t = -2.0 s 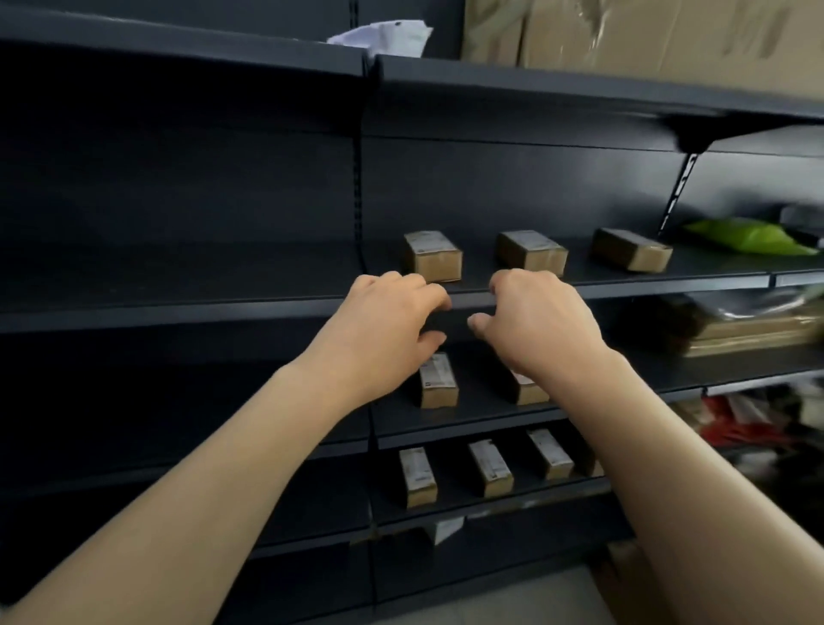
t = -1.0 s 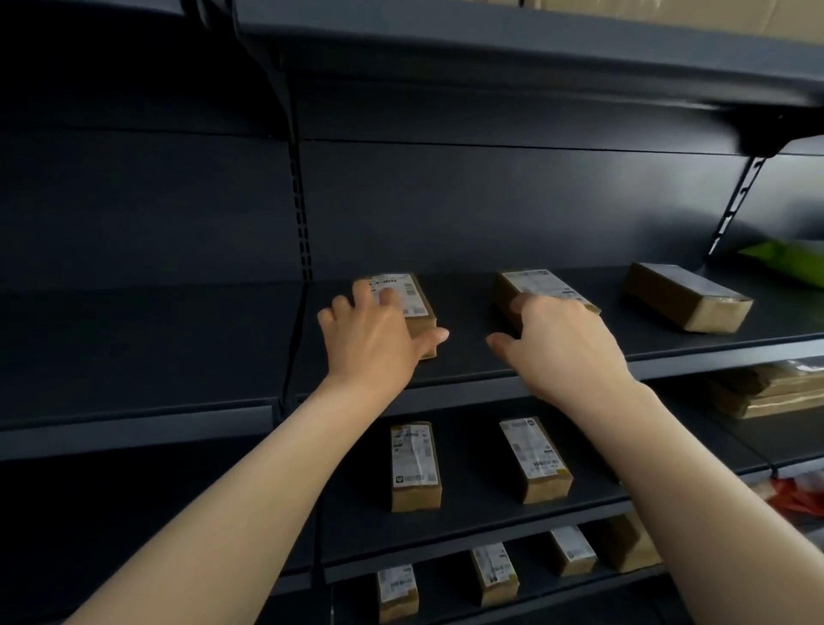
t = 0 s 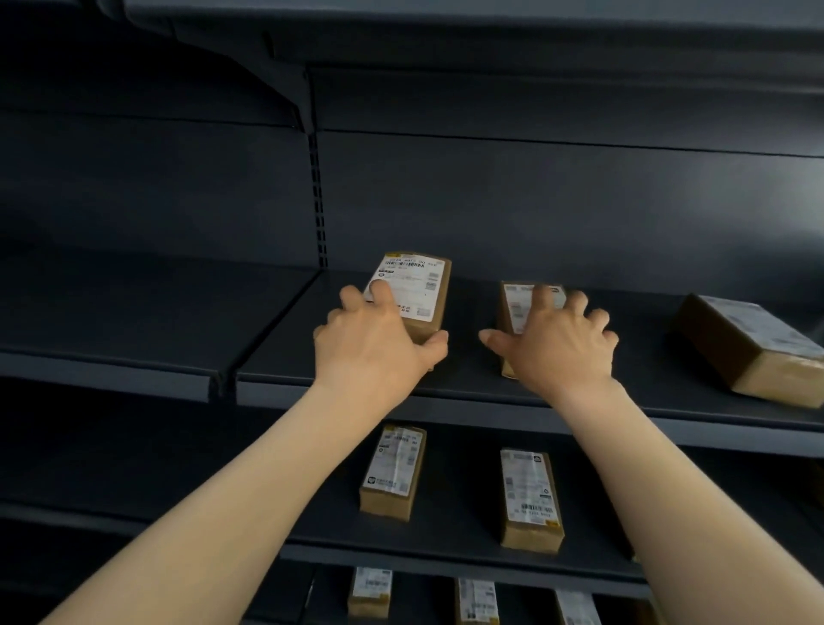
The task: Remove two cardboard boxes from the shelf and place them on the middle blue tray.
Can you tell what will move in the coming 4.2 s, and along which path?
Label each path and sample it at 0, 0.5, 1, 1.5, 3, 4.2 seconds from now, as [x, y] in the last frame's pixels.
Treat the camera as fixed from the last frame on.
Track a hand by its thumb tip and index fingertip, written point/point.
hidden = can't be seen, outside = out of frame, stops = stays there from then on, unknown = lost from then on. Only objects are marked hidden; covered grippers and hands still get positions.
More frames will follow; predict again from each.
small cardboard box with white label: [409, 294] [400, 292] [163, 266] outside hidden hidden
small cardboard box with white label: [529, 316] [517, 291] [293, 253] outside hidden outside
left hand: [446, 329]/[378, 283] [441, 333]/[364, 279] [197, 316]/[75, 265] outside unknown
right hand: [483, 326]/[543, 293] [485, 327]/[542, 292] [230, 317]/[295, 237] outside unknown

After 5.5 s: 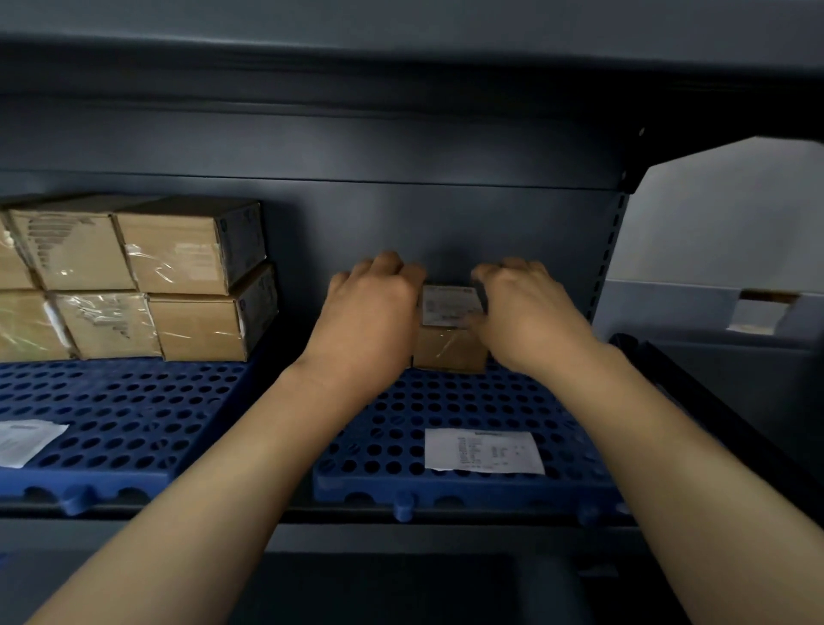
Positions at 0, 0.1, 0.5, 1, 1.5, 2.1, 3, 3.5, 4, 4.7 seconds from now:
left hand: [412, 297]/[419, 259] [430, 290]/[438, 255] [525, 333]/[538, 304] outside unknown
right hand: [476, 305]/[470, 272] [503, 297]/[499, 277] [573, 328]/[565, 302] outside unknown

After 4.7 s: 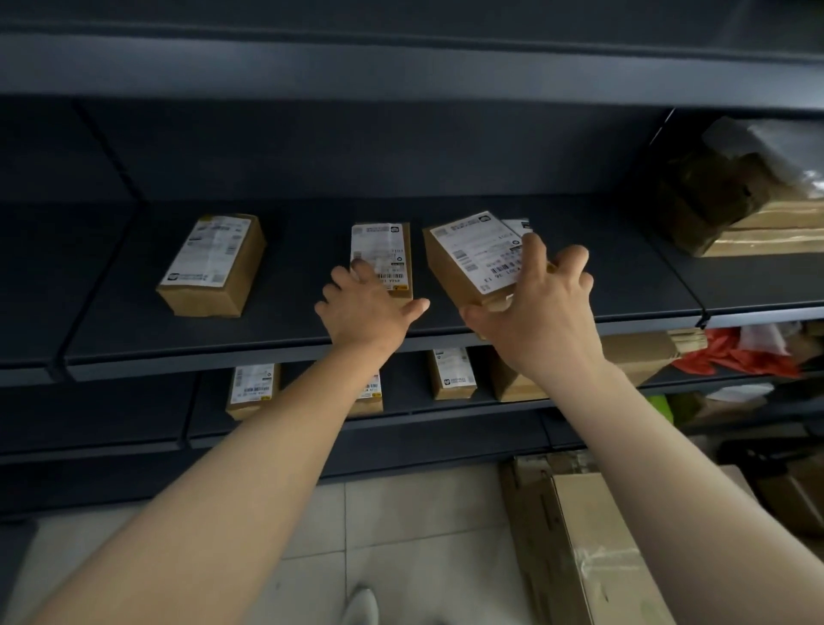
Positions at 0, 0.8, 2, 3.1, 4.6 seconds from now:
small cardboard box with white label: [480, 264] [416, 265] hidden hidden hidden
small cardboard box with white label: [381, 263] [340, 284] hidden hidden hidden
left hand: [426, 300]/[356, 264] [378, 325]/[301, 278] unknown
right hand: [463, 306]/[526, 233] [397, 313]/[459, 227] unknown

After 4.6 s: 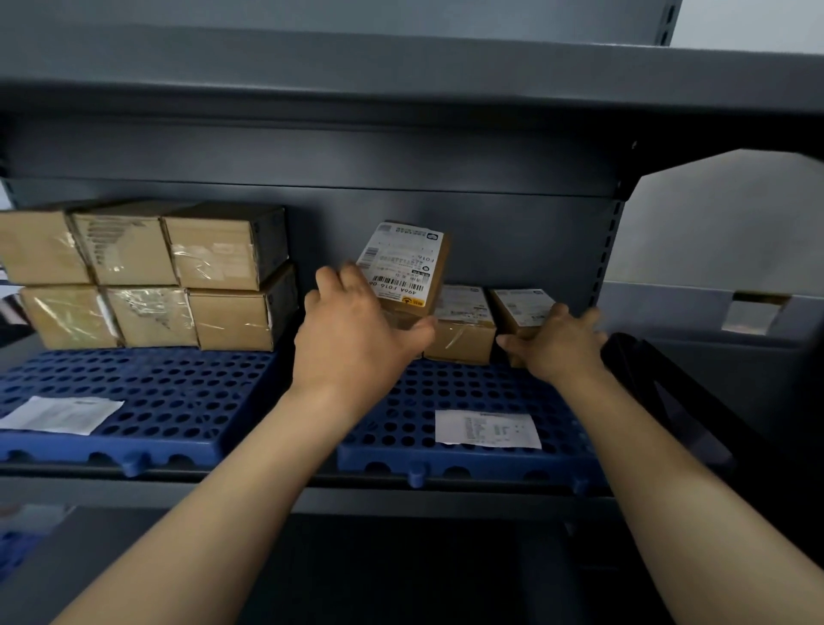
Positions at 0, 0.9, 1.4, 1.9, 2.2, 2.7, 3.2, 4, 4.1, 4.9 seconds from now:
small cardboard box with white label: [404, 269] [368, 270] [374, 276] [384, 277] [398, 277] [410, 277] [403, 278] [404, 277] stops
left hand: [436, 313]/[357, 267] [403, 293]/[335, 267] [401, 257]/[344, 262] [379, 253]/[373, 283] [393, 256]/[392, 285] [397, 254]/[395, 282] [396, 248]/[393, 272] [420, 314]/[388, 257] [418, 313]/[387, 256] [421, 304]/[380, 257]
right hand: [494, 332]/[557, 312] [478, 301]/[496, 273] [469, 302]/[484, 279] [467, 298]/[479, 277] [466, 299]/[480, 279] [468, 302]/[480, 282] [485, 296]/[494, 278] [530, 311]/[547, 309] [528, 309]/[545, 307] [528, 304]/[544, 307]

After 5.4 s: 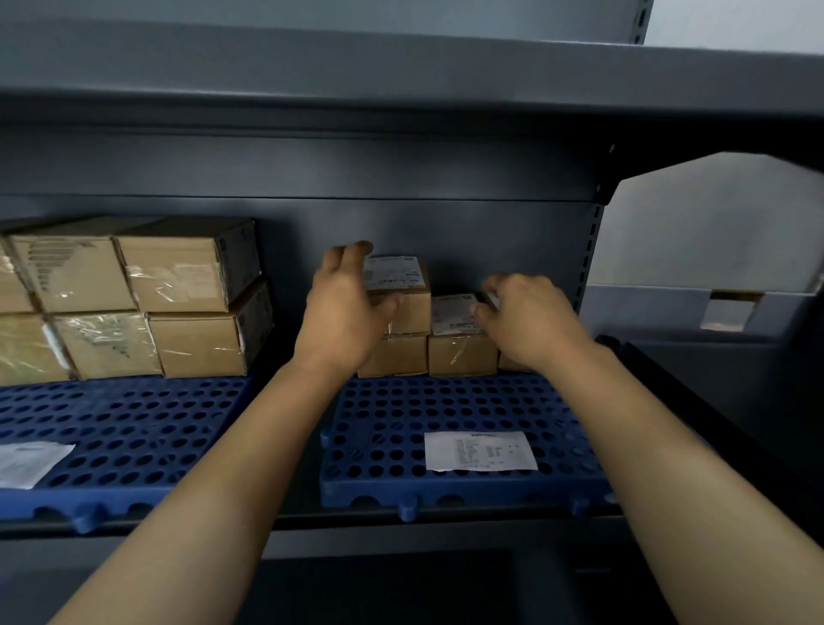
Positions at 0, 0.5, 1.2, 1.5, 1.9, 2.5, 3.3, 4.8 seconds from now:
left hand: [399, 291]/[370, 239] [493, 323]/[501, 292] unknown
right hand: [472, 296]/[484, 295] [526, 338]/[523, 312] unknown

